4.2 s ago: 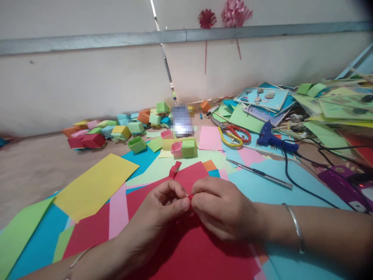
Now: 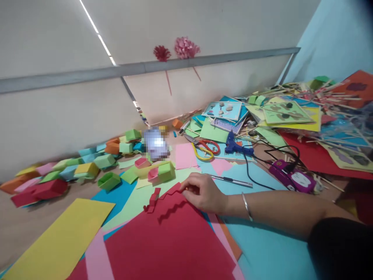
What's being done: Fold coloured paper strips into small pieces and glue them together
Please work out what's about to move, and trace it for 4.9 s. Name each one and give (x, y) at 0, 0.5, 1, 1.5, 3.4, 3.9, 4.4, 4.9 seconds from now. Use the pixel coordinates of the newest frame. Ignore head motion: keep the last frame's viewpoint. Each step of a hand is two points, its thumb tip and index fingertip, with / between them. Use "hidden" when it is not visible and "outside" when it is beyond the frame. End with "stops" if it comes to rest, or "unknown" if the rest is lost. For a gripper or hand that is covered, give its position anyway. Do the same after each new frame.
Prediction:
red zigzag paper strip: (162, 197) (162, 206) (164, 190) (165, 184) hidden (171, 225) (170, 222) (164, 214)
blue hot glue gun: (237, 147) (237, 147) (237, 147) (237, 147) (231, 145) (236, 136) (228, 145) (216, 161)
right hand: (186, 192)/(181, 195) (185, 197)/(180, 200) (183, 189)/(182, 193) (184, 187)/(181, 191) (230, 151)/(228, 151) (236, 136)/(241, 135) unknown

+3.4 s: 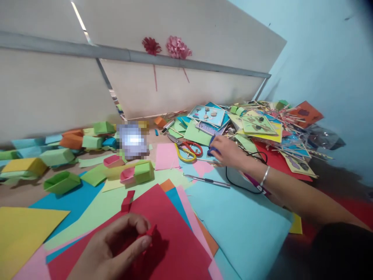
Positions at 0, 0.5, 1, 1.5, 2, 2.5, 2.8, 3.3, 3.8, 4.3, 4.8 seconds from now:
red zigzag paper strip: hidden (147, 229) (146, 226) (139, 217) (130, 209) (128, 210) (127, 213) (128, 213) (131, 211) (128, 215) (134, 217)
blue hot glue gun: (213, 148) (218, 139) (211, 149) (201, 163) (183, 187) (182, 200) (180, 200) (179, 205) (192, 182) (214, 153) (220, 161)
right hand: (212, 154)/(210, 153) (218, 140)/(222, 139) unknown

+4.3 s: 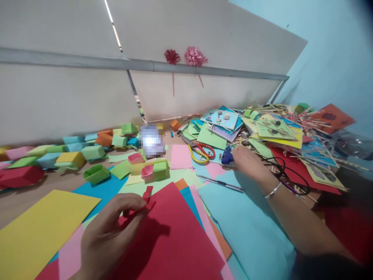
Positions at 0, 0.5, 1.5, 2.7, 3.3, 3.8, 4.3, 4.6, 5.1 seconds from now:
red zigzag paper strip: (149, 206) (155, 209) (162, 199) (166, 169) hidden hidden hidden hidden hidden
blue hot glue gun: (227, 156) (232, 163) stops
small pink paper box: (147, 173) (147, 173) (147, 173) (145, 176) (154, 194) (159, 193) (164, 194) (163, 195) (164, 200)
left hand: (142, 210)/(140, 215) (152, 213)/(145, 217) (144, 203)/(143, 198) (142, 183)/(145, 186) (157, 199)/(156, 181) (165, 204)/(156, 182) (167, 206)/(161, 183) (164, 208)/(160, 183) (164, 209)/(161, 184)
right hand: (235, 161)/(234, 157) (160, 222)/(161, 211) (165, 183)/(168, 181) (167, 167)/(171, 173) (164, 184)/(169, 194) (170, 180)/(173, 192) (173, 181)/(175, 193) (172, 179)/(174, 192) (166, 184)/(165, 189)

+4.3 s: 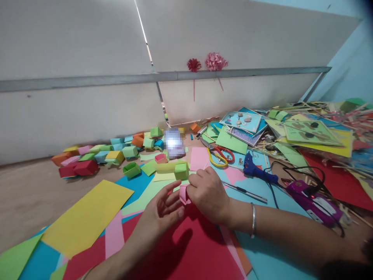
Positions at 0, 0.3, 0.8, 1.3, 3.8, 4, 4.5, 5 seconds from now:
red zigzag paper strip: hidden hidden hidden hidden (189, 204) (188, 212) (188, 215) (185, 214)
blue hot glue gun: (256, 169) (256, 169) (256, 169) (256, 169) (256, 169) (251, 168) (272, 142) (318, 144)
small pink paper box: (184, 194) (183, 195) (184, 200) (183, 199) (182, 235) (181, 238) (180, 238) (176, 236)
left hand: (186, 206)/(181, 183) (184, 208)/(181, 183) (184, 209)/(181, 184) (182, 197)/(180, 183) (190, 205)/(194, 201) (192, 213)/(193, 207) (192, 213)/(188, 214) (188, 210)/(184, 211)
right hand: (192, 182)/(194, 194) (192, 180)/(193, 193) (186, 184)/(185, 189) (180, 191)/(180, 189) (244, 186)/(231, 182) (263, 174)/(257, 167) (279, 153)/(279, 151) (281, 181)/(267, 185)

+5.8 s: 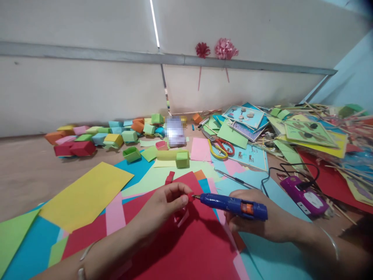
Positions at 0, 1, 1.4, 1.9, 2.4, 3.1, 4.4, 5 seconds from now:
red zigzag paper strip: (189, 198) (192, 200) (193, 206) (178, 185) (176, 179) (180, 186) hidden hidden
blue hot glue gun: (236, 206) (236, 214) (254, 157) (257, 162) stops
small pink paper box: (181, 217) (182, 218) (185, 225) (174, 204) (170, 202) hidden hidden hidden
small green paper box: (182, 159) (182, 159) (182, 159) (182, 159) (186, 163) (186, 183) (184, 194) (189, 196)
left hand: (192, 195)/(188, 197) (194, 197)/(190, 201) (195, 203)/(187, 202) (182, 182)/(175, 181) (179, 176)/(174, 178) (175, 182)/(185, 175) (184, 201)/(203, 184) (187, 200)/(205, 187)
right hand: (225, 228)/(235, 225) (227, 233)/(241, 234) (253, 165)/(259, 160) (190, 166)/(188, 154) (190, 167)/(183, 155) (186, 191)/(182, 173) (183, 197)/(180, 172) (194, 198)/(183, 181)

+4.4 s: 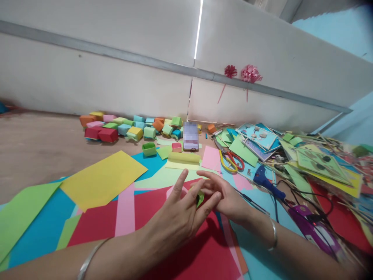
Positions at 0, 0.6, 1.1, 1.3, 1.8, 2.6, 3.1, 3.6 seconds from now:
red zigzag paper strip: hidden hidden (200, 195) (201, 189) (202, 176) (201, 176) (201, 176) hidden
small pink paper box: hidden hidden hidden (193, 207) (196, 182) (196, 176) (190, 173) (191, 175)
small green paper box: (199, 198) (204, 201) (204, 194) (209, 182) (218, 172) (211, 175) (210, 173) (197, 193)
left hand: (197, 205)/(217, 192) (201, 204)/(220, 195) (203, 199)/(207, 177) (182, 177)/(188, 165) (198, 189)/(193, 179) (196, 180)/(192, 174) (194, 173)/(187, 167) (196, 176)/(188, 168)
right hand: (198, 200)/(196, 176) (206, 204)/(197, 185) (208, 200)/(202, 186) (213, 190)/(208, 176) (218, 177)/(216, 164) (213, 181)/(208, 163) (213, 178)/(207, 161) (199, 207)/(197, 186)

